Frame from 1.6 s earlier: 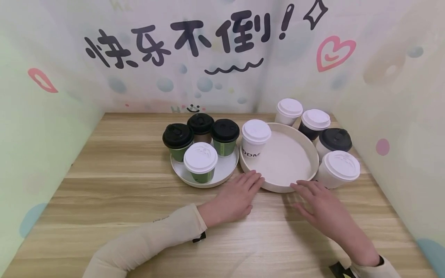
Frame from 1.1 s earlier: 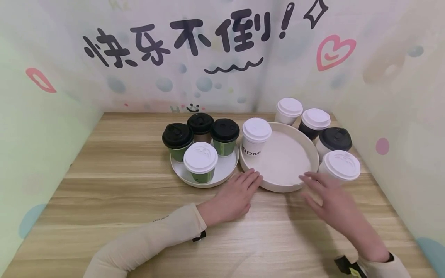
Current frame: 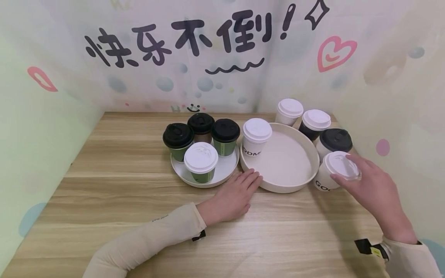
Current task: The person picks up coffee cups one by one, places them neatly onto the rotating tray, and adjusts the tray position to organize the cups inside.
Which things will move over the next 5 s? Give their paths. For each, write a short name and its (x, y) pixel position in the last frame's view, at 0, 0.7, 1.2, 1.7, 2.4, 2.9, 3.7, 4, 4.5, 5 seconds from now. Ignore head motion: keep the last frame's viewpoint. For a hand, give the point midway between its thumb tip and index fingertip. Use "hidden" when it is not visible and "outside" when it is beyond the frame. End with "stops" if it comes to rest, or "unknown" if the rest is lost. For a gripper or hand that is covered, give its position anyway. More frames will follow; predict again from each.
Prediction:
white cup with white lid: (336, 171) (338, 170) (342, 166) (343, 164) (337, 158) (325, 155) (296, 155) (290, 156) (282, 158) (276, 159)
right hand: (339, 164) (344, 163) (350, 160) (351, 158) (344, 153) (331, 150) (300, 150) (293, 151) (286, 154) (280, 154)

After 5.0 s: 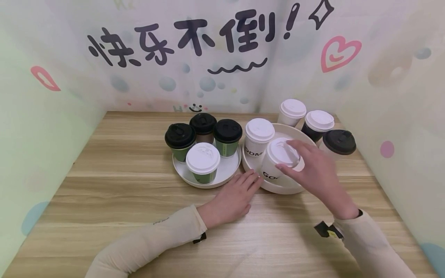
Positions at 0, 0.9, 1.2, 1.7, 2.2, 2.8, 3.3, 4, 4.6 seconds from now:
white cup with white lid: (279, 160) (273, 161) (272, 161) (270, 161) stops
right hand: (282, 155) (275, 156) (274, 157) (272, 157) (269, 158) (272, 158) (294, 171) (306, 183) (305, 187)

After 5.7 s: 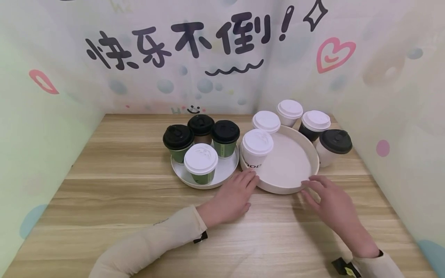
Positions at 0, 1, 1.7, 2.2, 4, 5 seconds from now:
right hand: (301, 188) (289, 192) (302, 176) (327, 146) (333, 135) (341, 132)

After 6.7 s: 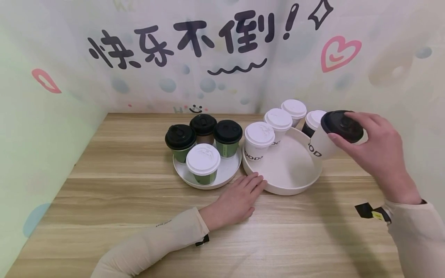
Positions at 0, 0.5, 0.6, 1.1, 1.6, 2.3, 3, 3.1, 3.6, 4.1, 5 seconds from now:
white cup with black lid: (333, 135) (319, 138) (317, 139) (304, 143) (293, 147) (280, 155) (276, 161) (275, 161) (273, 162) stops
right hand: (337, 125) (323, 130) (321, 132) (307, 137) (294, 142) (281, 150) (275, 157) (275, 158) (271, 160) stops

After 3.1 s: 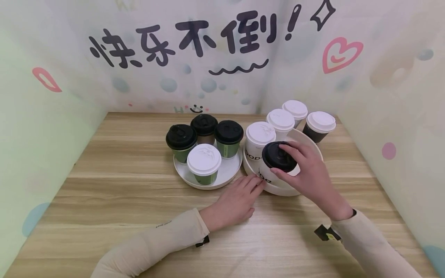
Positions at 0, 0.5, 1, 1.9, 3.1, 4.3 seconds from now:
white cup with white lid: (280, 127) (280, 127) (280, 127) (280, 127) (284, 128) (293, 132)
white cup with white lid: (259, 141) (259, 141) (259, 141) (259, 141) (260, 136) (268, 130)
white cup with black lid: (276, 162) (274, 163) (273, 163) (272, 164) (268, 162) (260, 153)
right hand: (276, 159) (273, 161) (272, 161) (271, 160) (305, 188) (305, 190)

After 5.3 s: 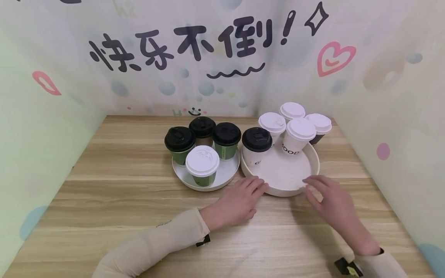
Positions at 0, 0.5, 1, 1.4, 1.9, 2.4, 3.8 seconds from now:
black cup with white lid: (317, 129) (317, 129) (317, 129) (317, 128) (317, 129) (321, 127) (341, 114)
right hand: (304, 185) (329, 137) (321, 125) (315, 127) (315, 127) (320, 123) (345, 106)

